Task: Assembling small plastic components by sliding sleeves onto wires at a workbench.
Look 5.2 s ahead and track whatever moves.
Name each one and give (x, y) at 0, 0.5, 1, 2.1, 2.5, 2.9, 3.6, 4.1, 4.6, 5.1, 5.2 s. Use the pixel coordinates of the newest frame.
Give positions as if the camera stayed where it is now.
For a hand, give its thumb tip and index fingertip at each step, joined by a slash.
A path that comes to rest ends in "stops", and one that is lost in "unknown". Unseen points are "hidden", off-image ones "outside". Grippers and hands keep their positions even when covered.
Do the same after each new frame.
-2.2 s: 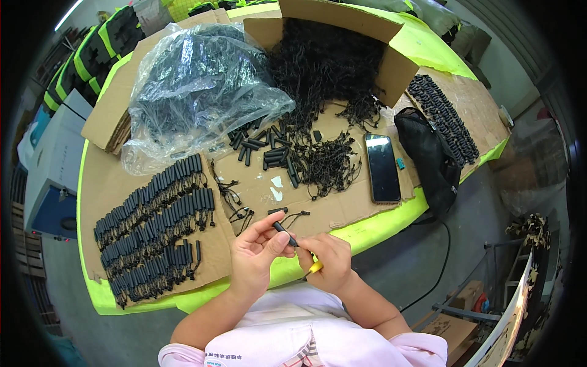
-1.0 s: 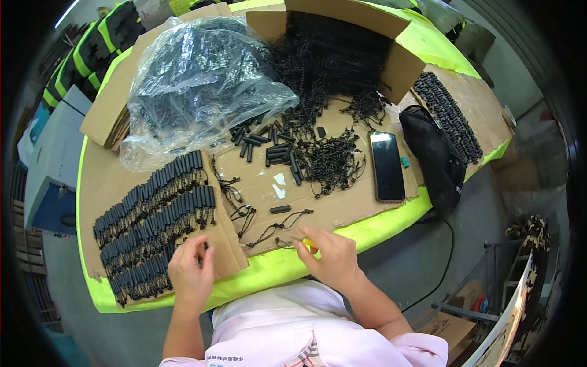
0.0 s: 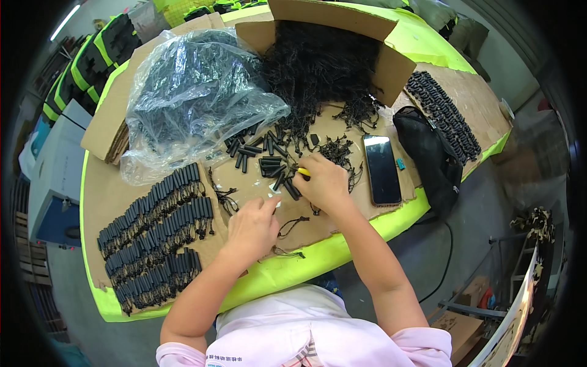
yellow-handled hook tool: (303, 172) (314, 235) (304, 253) (303, 253) (284, 246) (266, 239) (292, 159) (328, 205) (307, 250) (305, 244) (305, 244)
black plastic sleeve: (273, 214) (271, 209) (273, 223) (273, 228) (264, 227) (253, 231) (221, 245) (201, 253) stops
black plastic sleeve: (279, 182) (279, 182) (279, 182) (279, 182) (279, 182) (279, 182) (279, 182) (279, 184) (272, 225) stops
black cord loop: (293, 167) (294, 219) (285, 237) (284, 239) (278, 245) (264, 243) hidden hidden (203, 272) stops
black cord loop: hidden hidden hidden hidden hidden hidden hidden (307, 206) (292, 227) (284, 239) (282, 237)
left hand: (271, 217)/(275, 204) (268, 207)/(268, 195) (270, 220)/(267, 204) (274, 226)/(271, 210) (261, 221)/(256, 213) (258, 231)/(247, 223) (225, 236)/(221, 227) (275, 188)/(277, 171) (274, 224)/(269, 211) (279, 232)/(272, 211) (274, 229)/(270, 209)
right hand: (300, 172)/(303, 166) (293, 227)/(295, 217) (291, 244)/(291, 236) (282, 243)/(286, 232) (296, 245)/(286, 229) (273, 246)/(267, 219) (287, 164)/(295, 160) (310, 201)/(311, 188) (292, 234)/(303, 224) (284, 242)/(287, 225) (284, 243)/(286, 225)

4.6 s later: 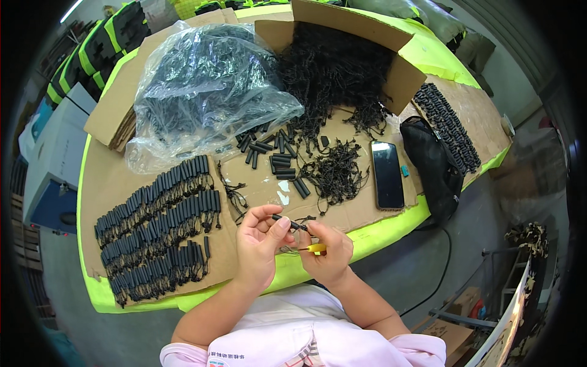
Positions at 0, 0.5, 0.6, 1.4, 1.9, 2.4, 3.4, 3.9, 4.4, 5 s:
yellow-handled hook tool: (316, 248) (313, 242) (313, 243) (308, 212) (305, 195) (320, 171) (318, 244) (313, 247) (311, 244) (309, 241)
black plastic sleeve: (285, 221) (285, 226) (283, 223) (264, 222) (219, 242) (215, 244) (206, 247) stops
black plastic sleeve: (285, 176) (285, 176) (285, 176) (285, 176) (285, 176) (285, 176) (285, 225) (287, 227) (268, 223) (216, 243)
black cord loop: (304, 225) (294, 236) (292, 234) (280, 237) hidden hidden (205, 267) stops
black cord loop: hidden hidden hidden hidden hidden (308, 170) (298, 236) (295, 238) (278, 245) hidden
left hand: (286, 221)/(280, 208) (289, 229)/(283, 208) (285, 226)/(281, 206) (269, 222)/(255, 211) (226, 244)/(221, 238) (270, 197)/(269, 188) (283, 223)/(281, 207) (287, 230)/(283, 211) (270, 221)/(261, 211) (225, 250)/(219, 239)
right hand: (301, 232)/(314, 222) (292, 240)/(296, 223) (293, 240)/(296, 223) (295, 243)/(292, 226) (299, 197)/(304, 190) (312, 168)/(317, 164) (299, 243)/(299, 220) (292, 244)/(297, 228) (299, 245)/(294, 230) (301, 242)/(303, 229)

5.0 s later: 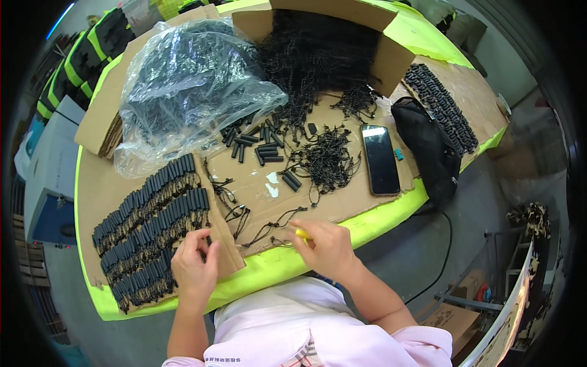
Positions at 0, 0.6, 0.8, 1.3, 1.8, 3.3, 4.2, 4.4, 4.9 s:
yellow-handled hook tool: (302, 234) (304, 146) (326, 139) (333, 160) (320, 177) (284, 233) (302, 235) (303, 234) (307, 234)
black plastic sleeve: (207, 242) hidden hidden hidden (193, 248) stops
black plastic sleeve: hidden hidden (257, 151) (262, 169) (265, 188) (260, 215) (186, 258) (184, 265) (178, 260)
black cord loop: hidden hidden (312, 134) (314, 143) (305, 160) (275, 232) hidden hidden hidden
left hand: (218, 248)/(211, 237) (266, 167)/(264, 162) (260, 154)/(254, 142) (264, 173)/(265, 158) (266, 186)/(262, 173) (258, 213)/(254, 198) (196, 251)/(187, 242) (188, 262)/(180, 251) (185, 264)/(174, 246)
right hand: (293, 235)/(294, 222) (305, 146)/(312, 146) (314, 135)/(319, 135) (313, 151)/(314, 134) (299, 176)/(304, 152) (289, 238)/(282, 216) (290, 237)/(290, 222) (293, 236)/(293, 221) (300, 233)/(299, 220)

